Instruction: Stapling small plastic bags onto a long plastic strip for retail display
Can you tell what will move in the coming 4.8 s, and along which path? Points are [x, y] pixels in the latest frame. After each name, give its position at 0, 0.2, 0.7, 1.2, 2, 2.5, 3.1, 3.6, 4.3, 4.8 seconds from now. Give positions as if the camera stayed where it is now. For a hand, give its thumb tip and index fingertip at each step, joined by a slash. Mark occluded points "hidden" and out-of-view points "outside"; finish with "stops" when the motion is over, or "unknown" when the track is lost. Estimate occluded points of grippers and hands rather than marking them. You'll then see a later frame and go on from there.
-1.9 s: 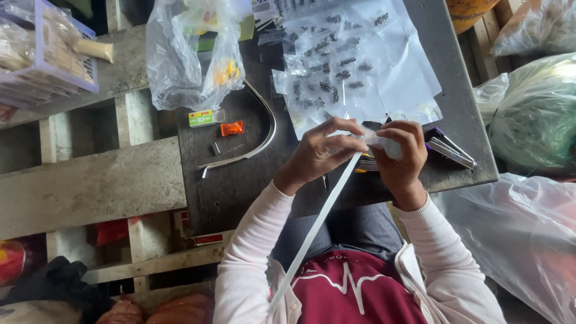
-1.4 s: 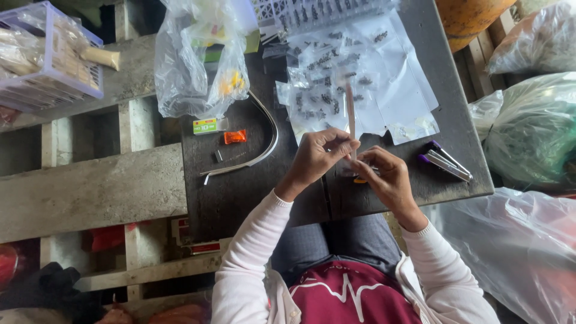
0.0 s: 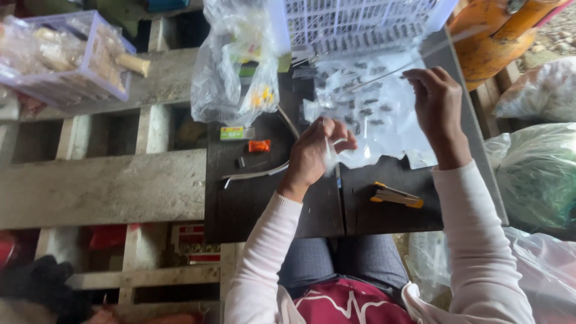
long white plastic strip with attached sachet: [360, 86] [316, 80] [297, 87] [341, 97] [349, 108] [351, 108] [349, 105] [355, 104] [349, 96] [349, 98]
small clear sachet of dark spice: [413, 83] [386, 96] [380, 116] [369, 144] [355, 157] [355, 156] [355, 155] [358, 152] [359, 148] [358, 147]
left hand: [325, 129]/[327, 138] [301, 131]/[304, 131] [325, 121]/[333, 129] [345, 129]/[347, 132] [352, 134]/[354, 136] [351, 134]/[354, 135] [348, 149]/[351, 133] [355, 154]/[352, 127] [353, 150]/[351, 129] [353, 149]/[351, 130]
right hand: [409, 76]/[405, 74] [404, 100]/[386, 93] [381, 112]/[385, 109] [372, 141]/[373, 140] [354, 153]/[357, 149] [353, 151]/[358, 151] [354, 150]/[357, 150] [359, 145]/[361, 144] [372, 152]/[366, 146] [369, 146]/[368, 148]

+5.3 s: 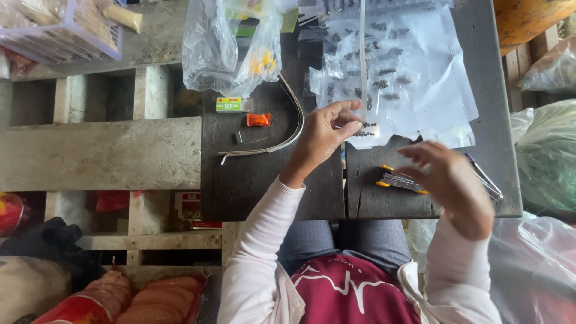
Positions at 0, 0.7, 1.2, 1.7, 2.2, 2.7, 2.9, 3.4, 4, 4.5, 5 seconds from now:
long white plastic strip with attached sachet: [364, 65] [375, 71] [378, 68] [392, 67] [392, 68] [400, 70] [399, 71] [373, 76] [365, 70] [380, 75] [390, 73]
small clear sachet of dark spice: [369, 124] [378, 132] [374, 132] hidden hidden hidden hidden [378, 129] [373, 123] [384, 131] [384, 135]
yellow and metal stapler: [399, 180] [423, 124] [402, 125] [397, 130] [394, 131] [395, 134] [395, 135] [397, 169] [403, 171] stops
left hand: [361, 126]/[361, 105] [373, 134]/[374, 112] [374, 134]/[379, 113] [376, 133]/[379, 112] [373, 132]/[375, 103] [377, 135]/[380, 106] [378, 137]/[381, 108] [371, 131]/[374, 114] [365, 124]/[365, 112] [375, 132]/[376, 120] [379, 134]/[380, 122]
right hand: [398, 173]/[398, 150] [408, 139]/[403, 111] [387, 141]/[379, 120] [380, 140]/[376, 123] [372, 141]/[379, 124] [370, 140]/[379, 127] [373, 139]/[380, 128] [383, 181]/[388, 158] [406, 81]/[417, 61] [433, 71]/[442, 70] [436, 90]/[441, 66]

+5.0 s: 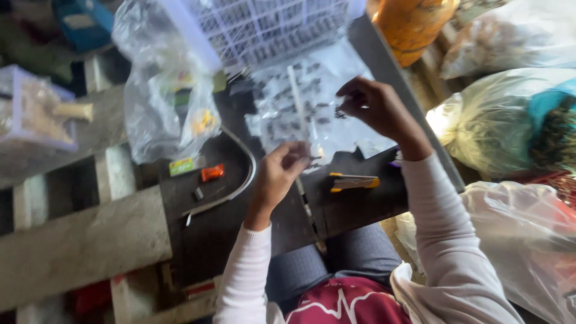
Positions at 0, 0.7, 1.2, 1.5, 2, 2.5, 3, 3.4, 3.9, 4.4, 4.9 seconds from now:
long white plastic strip with attached sachet: [300, 108] [299, 109] [299, 110] [290, 114] [289, 116] [287, 116] [292, 117] stops
small clear sachet of dark spice: [341, 112] [316, 153] [314, 153] stops
right hand: [341, 111]/[338, 92] [306, 149]/[300, 136] [301, 149]/[295, 130] [305, 147]/[304, 137] [304, 149]/[303, 137] [306, 150]/[301, 131] [313, 142]/[310, 127] [312, 146]/[307, 129] [303, 148]/[298, 128] stops

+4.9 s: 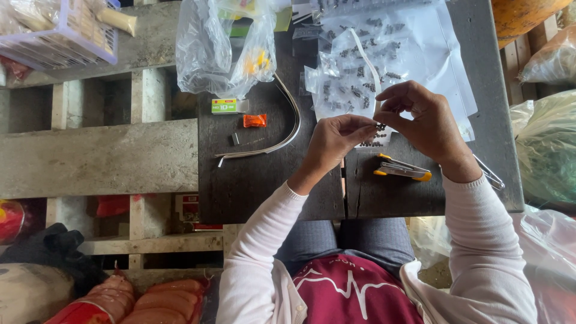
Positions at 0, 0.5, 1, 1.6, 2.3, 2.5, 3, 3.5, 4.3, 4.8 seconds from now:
long white plastic strip with attached sachet: [375, 76] [367, 75] [369, 78] [387, 73] [392, 74] [400, 67] [378, 76] [382, 78] [385, 80] [394, 71]
small clear sachet of dark spice: [381, 127] [377, 122] [377, 123] [389, 131] [388, 130] [388, 130] [388, 130] [386, 131] [390, 133] [390, 134]
yellow and metal stapler: [402, 168] [402, 168] [392, 168] [439, 134] [412, 136] [415, 134] [396, 178] [403, 175] stops
left hand: [378, 132]/[376, 125] [372, 125]/[369, 121] [373, 127]/[370, 122] [381, 137]/[380, 126] [383, 139]/[385, 127] [382, 139]/[385, 129] [380, 135]/[379, 127] [383, 135]/[381, 127] [387, 137]/[387, 129] [387, 140]/[386, 130]
right hand: [376, 117]/[378, 96] [389, 167]/[392, 148] [373, 181]/[383, 148] [411, 151]/[419, 118] [389, 150]/[390, 121] [392, 149]/[396, 114] [381, 191]/[381, 161] [387, 133]/[390, 130] [389, 121]/[386, 119] [384, 121]/[389, 122]

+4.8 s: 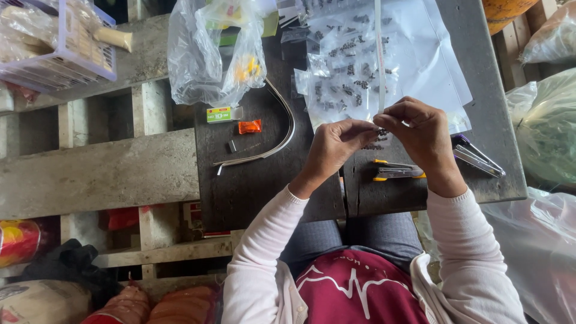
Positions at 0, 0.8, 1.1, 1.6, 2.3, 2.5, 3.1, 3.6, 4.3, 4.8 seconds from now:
long white plastic strip with attached sachet: [381, 67] [376, 66] [370, 75] stops
right hand: [375, 118]/[380, 119] [376, 120]/[378, 116] [394, 115]/[392, 115] [386, 122]/[387, 121] [386, 124]/[386, 116] [390, 164]/[389, 144] [387, 132]/[391, 125] [384, 125]/[385, 127] [384, 124]/[383, 127] [402, 118]/[390, 118]

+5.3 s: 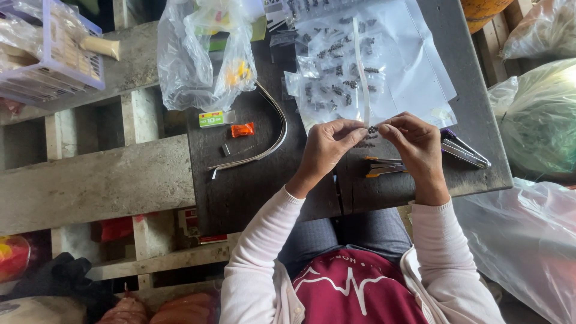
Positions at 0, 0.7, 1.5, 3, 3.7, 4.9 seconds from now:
long white plastic strip with attached sachet: [363, 75] [363, 74] [366, 73] [363, 73] [367, 69] [389, 63]
yellow and metal stapler: [390, 167] [390, 167] [390, 167] [423, 115] [393, 127] [385, 130]
right hand: [377, 126]/[377, 128] [379, 124]/[382, 129] [378, 128]/[375, 119] [404, 131]/[400, 107] [377, 144]/[373, 122] [369, 139]/[372, 126]

